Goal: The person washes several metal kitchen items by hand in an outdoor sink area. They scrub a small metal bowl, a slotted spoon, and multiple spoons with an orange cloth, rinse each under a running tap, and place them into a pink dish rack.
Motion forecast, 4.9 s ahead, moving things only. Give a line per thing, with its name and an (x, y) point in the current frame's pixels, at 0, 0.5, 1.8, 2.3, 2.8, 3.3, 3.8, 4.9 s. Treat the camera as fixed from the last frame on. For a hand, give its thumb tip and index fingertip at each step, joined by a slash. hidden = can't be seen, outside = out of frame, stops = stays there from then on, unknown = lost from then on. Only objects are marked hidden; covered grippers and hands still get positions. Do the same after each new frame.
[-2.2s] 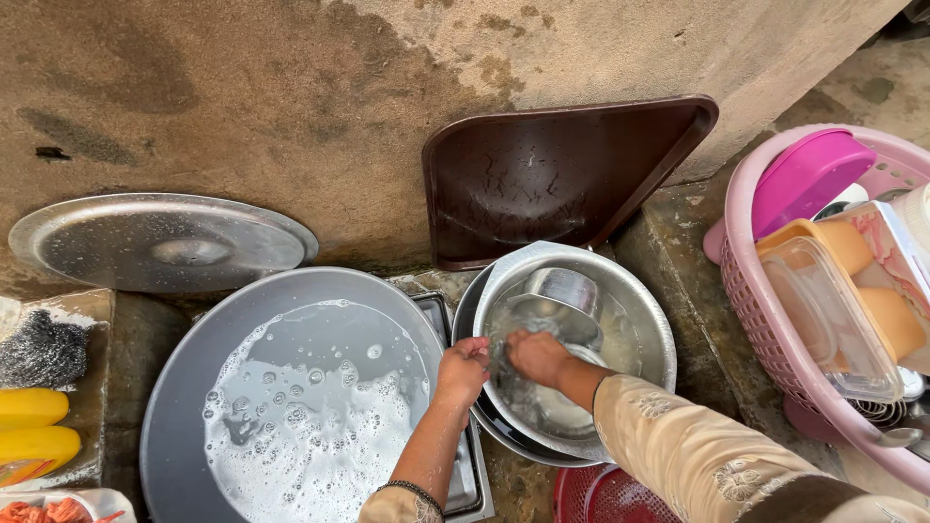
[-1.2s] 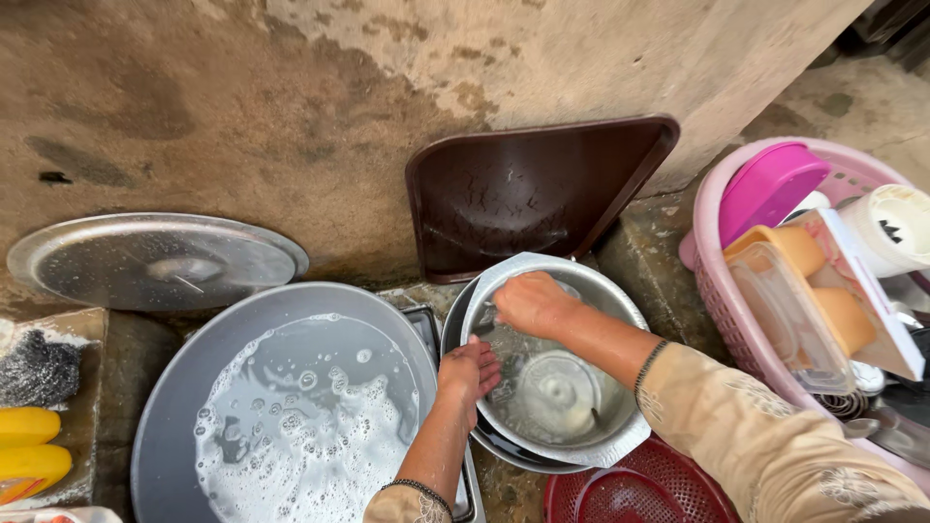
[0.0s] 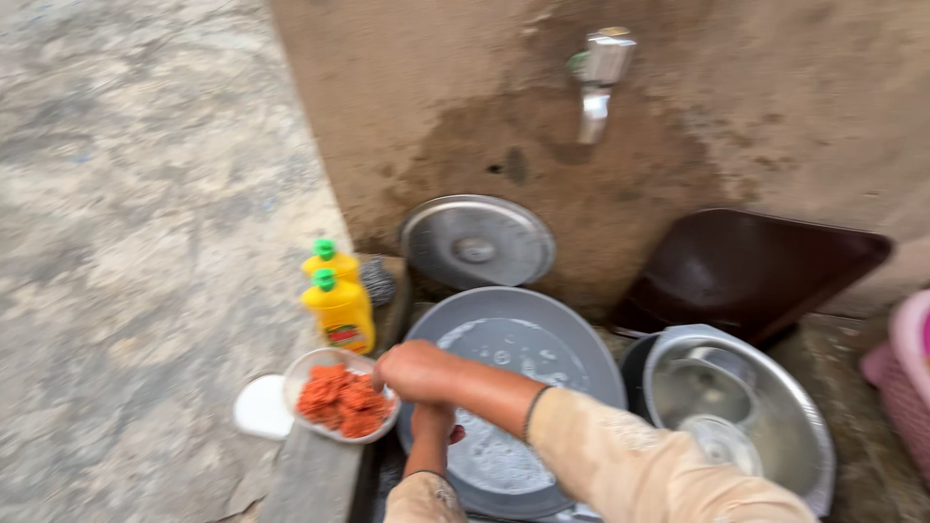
bunch of metal spoons: (510, 358) (437, 390) hidden (599, 352) (579, 366) (583, 304) (531, 288) (511, 296)
orange cloth: (343, 400) (319, 405) (605, 313) (620, 296) (597, 342) (643, 276) (552, 313) (549, 349)
left hand: (445, 389)/(454, 400) (434, 426)/(441, 433) (614, 356)/(617, 370) (594, 360)/(599, 376) (587, 374)/(569, 383) (585, 322)/(585, 342) (528, 303)/(555, 287) (519, 282)/(545, 296)
right hand: (396, 387)/(382, 389) (329, 410)/(310, 400) (616, 321)/(623, 312) (614, 301)/(635, 270) (609, 349)/(579, 326) (645, 261)/(642, 241) (553, 314)/(554, 304) (539, 333)/(540, 339)

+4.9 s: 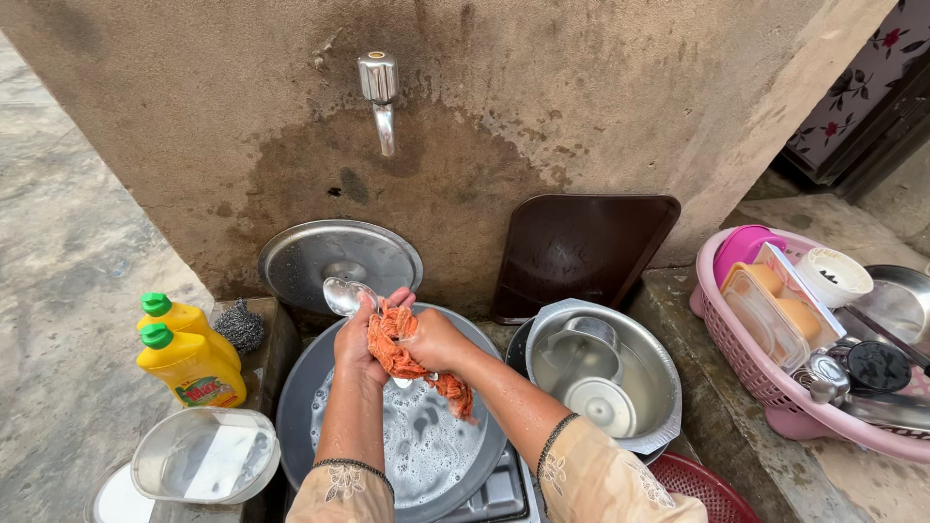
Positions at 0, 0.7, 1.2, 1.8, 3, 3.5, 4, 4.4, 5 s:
bunch of metal spoons: (357, 305) (404, 384) (379, 344) (337, 364) (394, 262) (395, 267) (386, 269) (394, 277) (388, 265)
orange cloth: (400, 346) (434, 308) (387, 280) (199, 440) (234, 417) stops
left hand: (362, 291)/(391, 299) (436, 336)/(431, 350) (384, 329)/(398, 349) (351, 372)/(345, 379) (407, 242)/(406, 242) (418, 257)/(412, 252) (403, 251)/(410, 268) (410, 259)/(417, 267) (416, 254)/(417, 254)
right hand: (387, 333)/(394, 339) (419, 304)/(407, 285) (389, 265)/(397, 267) (185, 403)/(191, 348) (372, 235)/(379, 225) (394, 249)/(390, 233) (363, 235)/(368, 235) (378, 238)/(376, 238) (380, 248)/(373, 234)

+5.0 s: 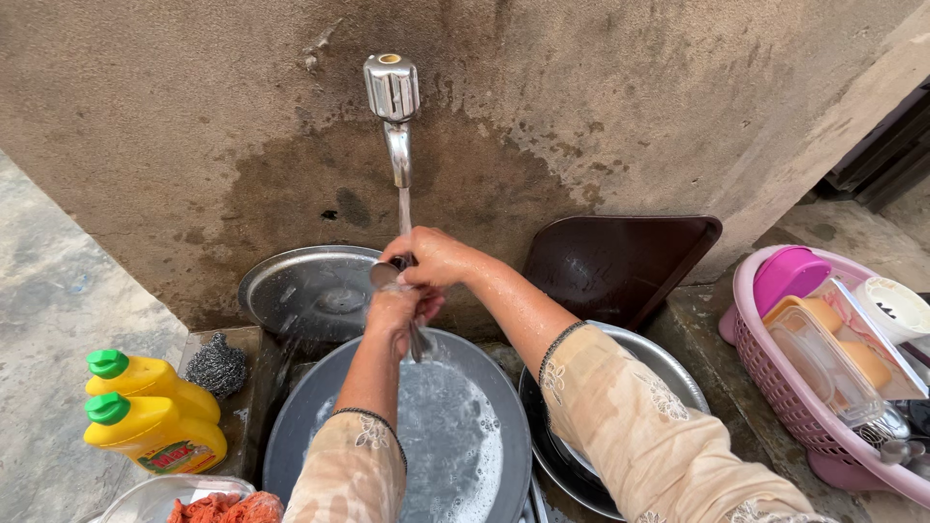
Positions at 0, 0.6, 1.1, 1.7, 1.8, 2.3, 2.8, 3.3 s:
bunch of metal spoons: (401, 298) (409, 308) (411, 269) (439, 270) (447, 272) (574, 243) (875, 313) outside
left hand: (432, 283)/(432, 282) (427, 289)/(427, 298) (423, 250)/(437, 255) (452, 253)/(466, 259) (461, 254)/(470, 259) (560, 288)/(541, 287) (793, 405)/(751, 364) (883, 472)/(848, 441)
right hand: (393, 282)/(385, 264) (387, 262)/(383, 259) (371, 99)/(382, 47) (450, 251)/(430, 240) (461, 254)/(444, 245) (632, 210)/(615, 201) (927, 287)/(918, 274) outside

